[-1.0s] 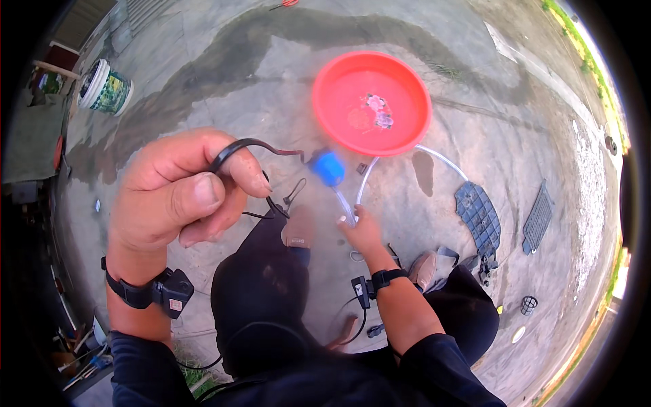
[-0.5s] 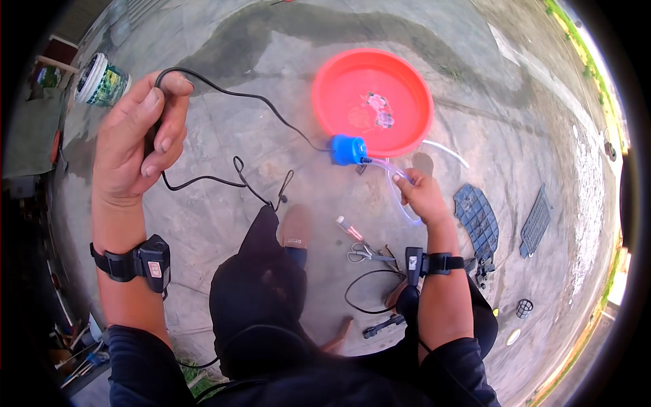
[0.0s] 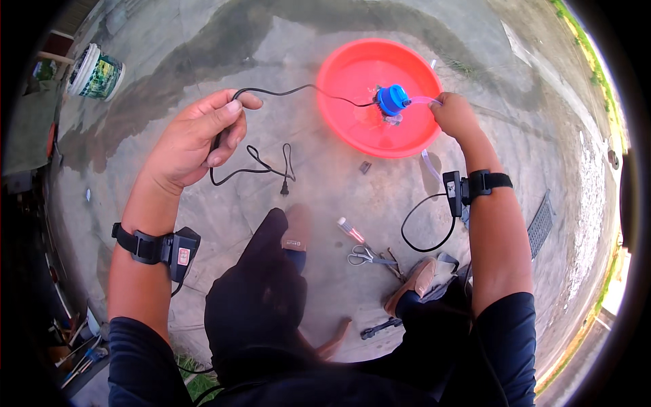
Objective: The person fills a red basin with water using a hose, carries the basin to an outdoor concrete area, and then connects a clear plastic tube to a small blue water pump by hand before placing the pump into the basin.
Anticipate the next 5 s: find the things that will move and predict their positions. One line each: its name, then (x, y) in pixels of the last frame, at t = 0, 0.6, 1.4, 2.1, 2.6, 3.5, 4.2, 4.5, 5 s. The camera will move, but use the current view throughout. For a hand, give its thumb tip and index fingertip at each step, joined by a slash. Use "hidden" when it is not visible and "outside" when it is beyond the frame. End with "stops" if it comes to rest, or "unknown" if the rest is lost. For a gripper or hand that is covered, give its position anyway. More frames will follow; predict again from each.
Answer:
small blue water pump with black cord: (392, 100) (365, 94) (364, 95) (364, 96) (363, 95) (363, 95) (364, 100) stops
clear plastic tube: (429, 165) (396, 96) (395, 95) (387, 98) (397, 105) (391, 105) hidden hidden hidden
left hand: (235, 101)/(255, 106) (260, 130)/(270, 136) (257, 164)/(255, 156) (264, 179)/(261, 171) (263, 180)/(261, 172) (272, 177)/(270, 170) (247, 181)/(248, 174) (244, 182)/(244, 173) (248, 174)/(247, 165)
right hand: (430, 105)/(436, 108) (412, 100)/(412, 96) (405, 104)/(404, 93) (395, 105)/(392, 93) (399, 116)/(404, 97) (402, 127)/(400, 99) (378, 101)/(374, 95) (375, 96)/(373, 95) (372, 94)/(371, 94)

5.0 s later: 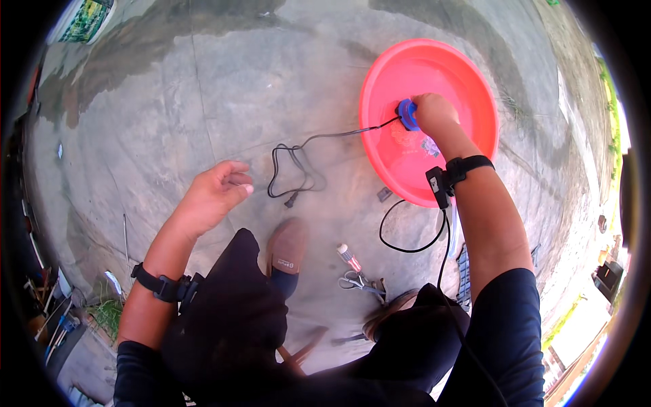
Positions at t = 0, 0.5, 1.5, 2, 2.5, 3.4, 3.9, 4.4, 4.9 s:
clear plastic tube: hidden (466, 225) (444, 235) (446, 249) (497, 303) (458, 250) (461, 252) (464, 250) (459, 241)
left hand: (246, 190)/(246, 171) (249, 191)/(247, 172) (333, 198)/(323, 170) (347, 296)/(339, 266) (298, 358)/(286, 341) (279, 366)/(273, 348) stops
right hand: (420, 108)/(417, 105) (435, 113)/(434, 94) (507, 209)/(506, 199) (456, 228)/(451, 224) (496, 292)/(496, 287) (466, 212)/(463, 206) (464, 212)/(459, 207) (468, 212)/(457, 209) (448, 221)/(437, 219)

